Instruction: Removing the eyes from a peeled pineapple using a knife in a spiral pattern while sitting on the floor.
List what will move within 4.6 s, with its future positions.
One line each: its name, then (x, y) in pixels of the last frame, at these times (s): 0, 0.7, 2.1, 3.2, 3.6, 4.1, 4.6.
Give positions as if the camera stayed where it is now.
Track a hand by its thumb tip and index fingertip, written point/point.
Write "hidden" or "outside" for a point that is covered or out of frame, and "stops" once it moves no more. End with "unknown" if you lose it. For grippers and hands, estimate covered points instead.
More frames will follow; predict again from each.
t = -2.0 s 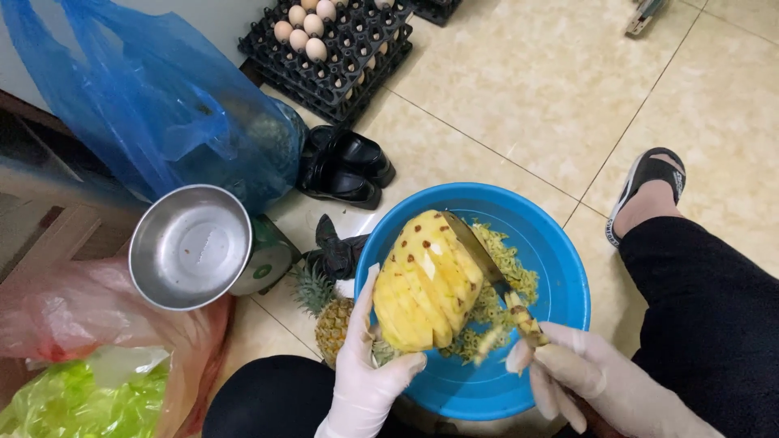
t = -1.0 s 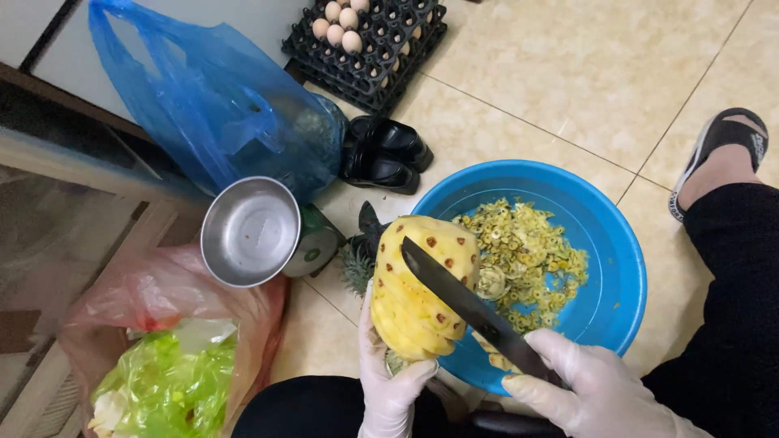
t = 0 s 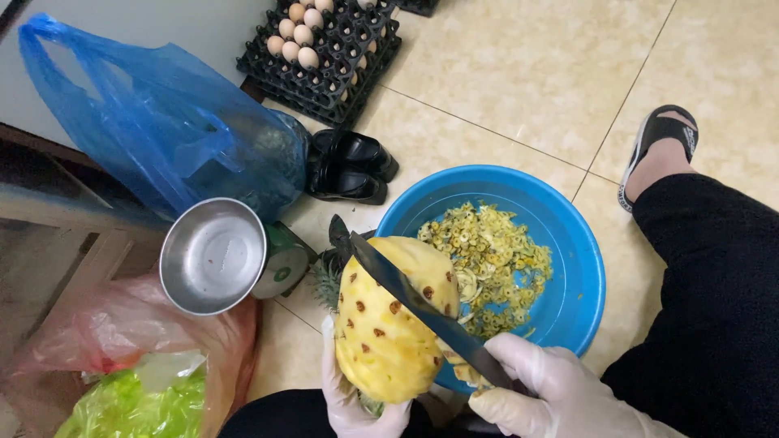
peeled yellow pineapple: (394, 319) (396, 305) (388, 290) (432, 314) (432, 312) (431, 313) (479, 301)
dark knife with wooden handle: (450, 333) (483, 310) (509, 294) (500, 287) (498, 286) (518, 278) (492, 222)
left hand: (413, 386)/(332, 328) (418, 385)/(353, 309) (411, 370)/(351, 301) (427, 382)/(397, 308) (425, 382)/(398, 306) (418, 383)/(399, 306) (440, 378)/(450, 315)
right hand: (481, 402)/(478, 390) (531, 347)/(499, 375) (511, 286)/(513, 323) (510, 264)/(492, 250) (510, 273)/(484, 246) (513, 295)/(499, 252) (517, 273)/(488, 264)

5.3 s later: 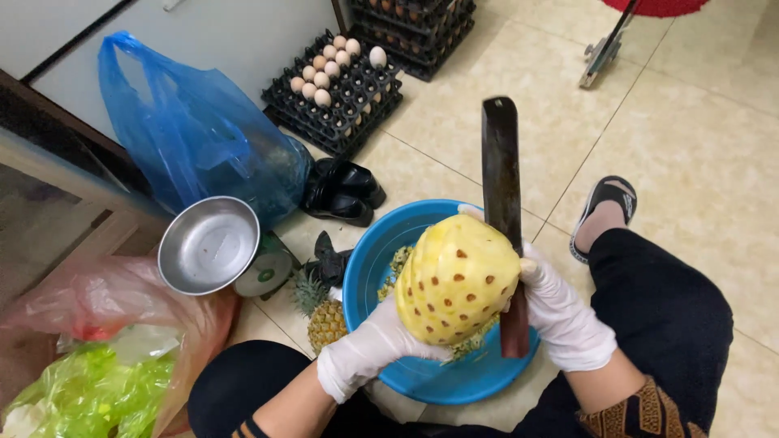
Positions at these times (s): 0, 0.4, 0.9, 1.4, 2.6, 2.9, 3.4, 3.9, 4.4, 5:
peeled yellow pineapple: (456, 280) (411, 244) (370, 245) (370, 246) (378, 255) (393, 260) (393, 252) (390, 253) (389, 255) (387, 248)
dark knife with wooden handle: (504, 221) (546, 209) (421, 284) (422, 289) (422, 295) (407, 281) (453, 269) (448, 272) (452, 275) (482, 247)
left hand: (444, 357)/(444, 277) (429, 306)/(421, 259) (396, 292)/(382, 273) (397, 290)/(379, 273) (402, 300)/(384, 274) (405, 306)/(388, 276) (410, 299)/(386, 269) (409, 301)/(386, 268) (407, 294)/(383, 264) (392, 307)/(390, 287)
right hand: (514, 268)/(467, 219) (535, 235)/(506, 224) (436, 321)/(443, 319) (436, 325)/(445, 322) (439, 336)/(442, 321) (418, 323)/(428, 301) (480, 296)/(440, 339) (474, 296)/(437, 338) (480, 301)/(445, 338) (492, 278)/(457, 302)

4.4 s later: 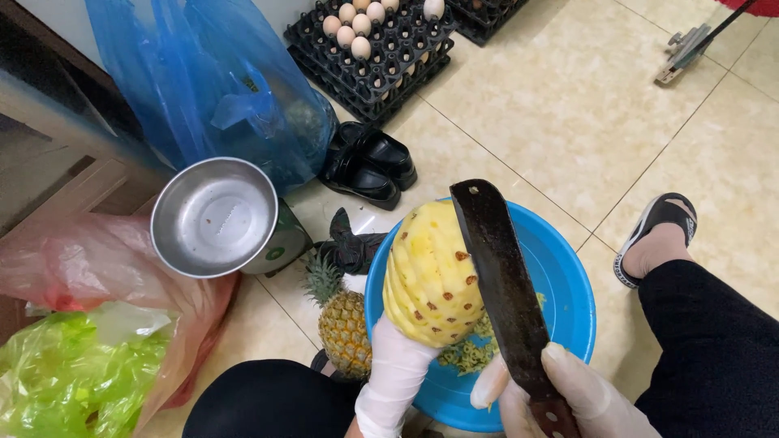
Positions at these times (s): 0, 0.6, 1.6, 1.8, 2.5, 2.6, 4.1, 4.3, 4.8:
peeled yellow pineapple: (435, 274) (433, 264) (418, 270) (418, 273) (435, 283) (439, 284) (440, 300) (443, 296) (418, 273)
dark knife with wooden handle: (516, 314) (569, 294) (487, 336) (487, 340) (473, 316) (468, 327) (499, 322) (498, 311) (476, 353)
left hand: (455, 326)/(425, 281) (435, 339)/(431, 311) (412, 355)/(411, 328) (411, 356)/(411, 330) (410, 363)/(410, 329) (423, 363)/(416, 338) (405, 376)/(413, 346) (410, 370)/(415, 340) (405, 352)/(403, 328)
right hand: (555, 357)/(499, 388) (582, 339)/(525, 353) (503, 389)/(511, 383) (501, 389)/(508, 381) (483, 365)/(479, 359) (479, 390)/(481, 355) (526, 343)/(479, 377) (532, 338)/(481, 372) (493, 401)/(492, 390)

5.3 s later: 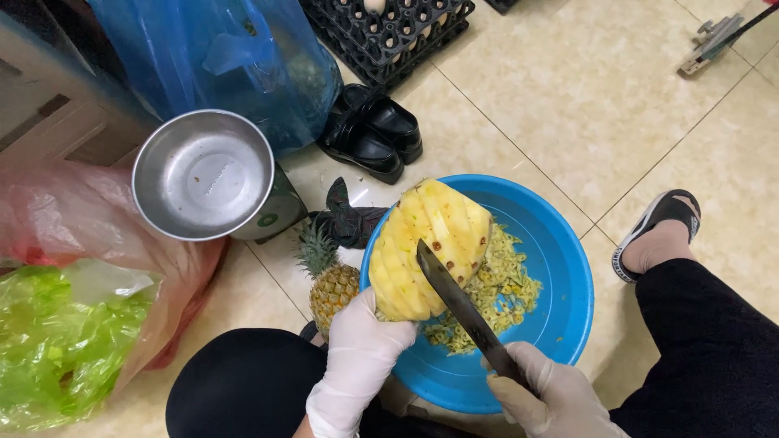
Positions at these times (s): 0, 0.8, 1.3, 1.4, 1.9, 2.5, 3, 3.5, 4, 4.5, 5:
peeled yellow pineapple: (428, 251) (439, 252) (443, 258) (447, 259) (445, 260) (451, 262) (431, 244) (431, 245) (441, 247) (442, 252) (444, 254)
dark knife with wooden handle: (482, 333) (469, 287) (502, 320) (503, 320) (500, 320) (508, 301) (475, 337) (471, 335) (459, 295) (496, 326) (495, 328)
left hand: (409, 327)/(407, 308) (414, 327)/(407, 303) (418, 340)/(420, 311) (420, 344)/(422, 312) (412, 342)/(416, 313) (413, 337)/(407, 315) (409, 321)/(401, 302) (407, 319)/(398, 301) (410, 324)/(402, 304) (411, 334)/(410, 307) (409, 335)/(405, 311)
right hand: (493, 379)/(491, 373) (474, 339)/(465, 339) (534, 354)/(487, 384) (535, 352)/(487, 382) (528, 350)/(483, 378) (530, 320)/(473, 358) (482, 382)/(479, 376) (476, 379)/(478, 376) (462, 348)/(456, 345) (532, 351)/(489, 377) (520, 352)/(481, 382)

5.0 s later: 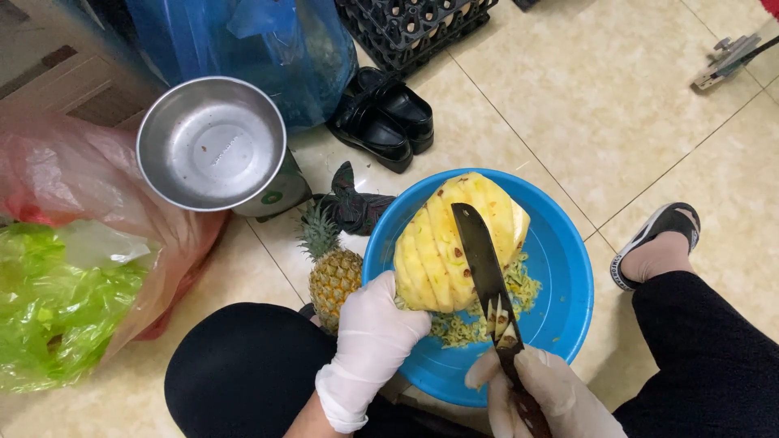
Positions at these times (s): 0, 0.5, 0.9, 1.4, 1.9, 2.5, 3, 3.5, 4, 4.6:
peeled yellow pineapple: (458, 242) (467, 256) (455, 232) (454, 234) (455, 234) (438, 225) (465, 238) (465, 244) (477, 259) (457, 238)
dark knife with wooden handle: (502, 319) (496, 288) (502, 338) (489, 339) (486, 337) (500, 318) (507, 327) (501, 330) (500, 302) (496, 335)
left hand: (417, 320)/(414, 297) (415, 322)/(411, 303) (438, 316)/(434, 301) (441, 317)/(437, 309) (442, 319)/(437, 310) (431, 307)/(427, 296) (442, 319)/(442, 317) (439, 330)/(438, 321) (438, 337)/(433, 318) (439, 320)/(445, 317)
right hand: (526, 344)/(484, 371) (519, 303)/(463, 347) (523, 391)/(502, 381) (504, 389)/(507, 380) (497, 383)/(500, 373) (517, 373)/(483, 386) (548, 364)/(520, 346) (537, 368)/(511, 356) (525, 317)/(472, 361) (508, 382)/(501, 376)

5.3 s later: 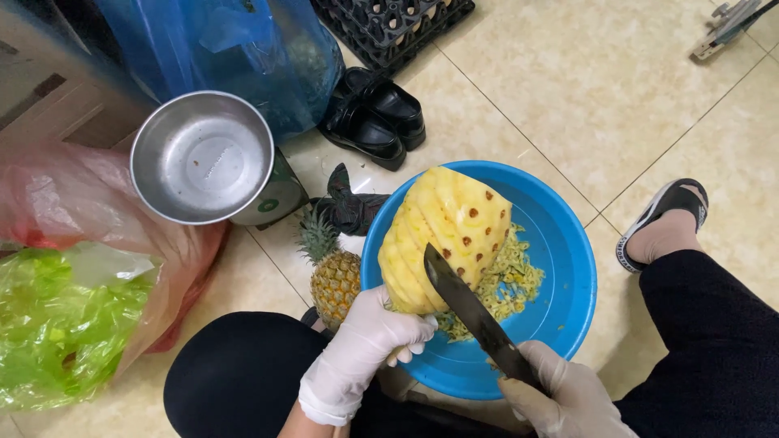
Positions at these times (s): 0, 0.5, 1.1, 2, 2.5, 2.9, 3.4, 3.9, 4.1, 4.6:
peeled yellow pineapple: (443, 240) (436, 236) (451, 249) (452, 251) (457, 263) (462, 265) (452, 253) (451, 259) (462, 266) (444, 241)
dark knife with wooden handle: (491, 335) (484, 327) (518, 329) (515, 329) (511, 330) (530, 312) (506, 333) (498, 339) (498, 332) (503, 324)
left hand: (425, 329)/(430, 318) (420, 320)/(420, 300) (428, 336)/(431, 339) (428, 339)/(430, 337) (426, 351)/(425, 351) (432, 347)/(433, 332) (434, 339)/(438, 338) (423, 351)/(434, 343) (429, 351)/(434, 342) (427, 326)/(427, 306)
right hand: (504, 381)/(500, 374) (505, 379)/(480, 380) (544, 354)/(510, 394) (538, 356)/(503, 407) (532, 351)/(496, 403) (564, 345)/(520, 364) (532, 397)/(513, 376) (527, 398)/(514, 387) (514, 389)/(501, 379) (531, 373)/(508, 363)

